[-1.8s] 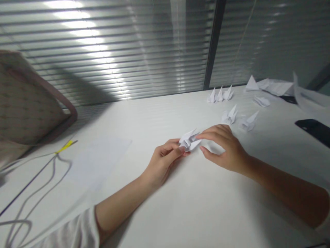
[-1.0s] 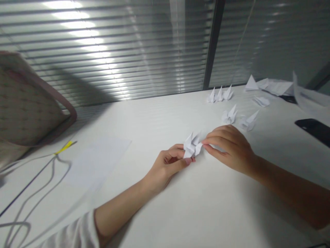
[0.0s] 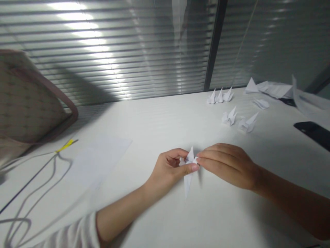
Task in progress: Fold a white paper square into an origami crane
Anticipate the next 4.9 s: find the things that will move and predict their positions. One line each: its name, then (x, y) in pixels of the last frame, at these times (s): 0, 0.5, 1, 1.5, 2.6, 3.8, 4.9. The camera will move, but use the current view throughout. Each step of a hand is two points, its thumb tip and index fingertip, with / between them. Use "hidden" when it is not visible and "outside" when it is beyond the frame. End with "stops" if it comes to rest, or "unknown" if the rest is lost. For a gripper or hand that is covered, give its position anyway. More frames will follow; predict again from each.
white origami crane: (190, 163) (186, 160) (186, 159) (185, 158) (193, 152) (188, 145) (189, 164)
left hand: (204, 170)/(194, 164) (199, 163)/(193, 157) (196, 158)/(193, 160) (194, 156)/(190, 160) (193, 156)/(199, 157) (180, 143)/(173, 152) (189, 151)/(181, 158)
right hand: (207, 167)/(197, 167) (197, 159)/(198, 160) (196, 155)/(197, 152) (194, 155)/(194, 151) (197, 151)/(201, 154) (201, 143)/(201, 153) (194, 155)/(197, 155)

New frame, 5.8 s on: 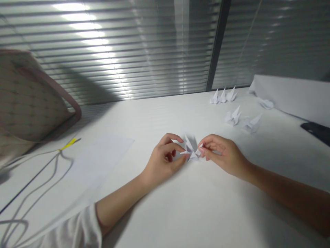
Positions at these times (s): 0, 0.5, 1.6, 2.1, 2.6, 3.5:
large white paper sheet: (294, 98) (294, 98) hidden hidden (320, 109) (327, 132)
left hand: (190, 156)/(188, 158) (186, 151)/(183, 155) (186, 151)/(184, 154) (187, 151)/(184, 154) (187, 151)/(184, 154) (184, 144)/(181, 161)

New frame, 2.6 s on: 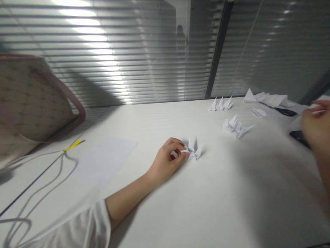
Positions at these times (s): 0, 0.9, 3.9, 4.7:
white origami crane: (193, 152) (196, 150) (215, 122) (215, 122)
large white paper sheet: (304, 118) (311, 138) stops
left hand: (189, 153)/(186, 156) (187, 146)/(183, 162) unknown
right hand: (306, 108)/(310, 97) (198, 147)/(202, 142) (174, 213)/(157, 177) (173, 208)/(157, 170)

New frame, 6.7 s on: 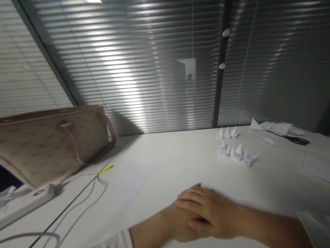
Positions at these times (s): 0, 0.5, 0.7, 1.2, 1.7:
white paper square: (127, 183) (127, 183) (139, 181) (165, 189) (195, 196)
left hand: (212, 228)/(216, 200) (207, 217)/(210, 187) (177, 175)/(176, 161) (182, 183)/(183, 173) (184, 198)/(185, 174)
right hand: (189, 231)/(175, 206) (192, 218)/(177, 195) (195, 191)/(187, 170) (196, 180)/(191, 170) (206, 197)/(196, 178)

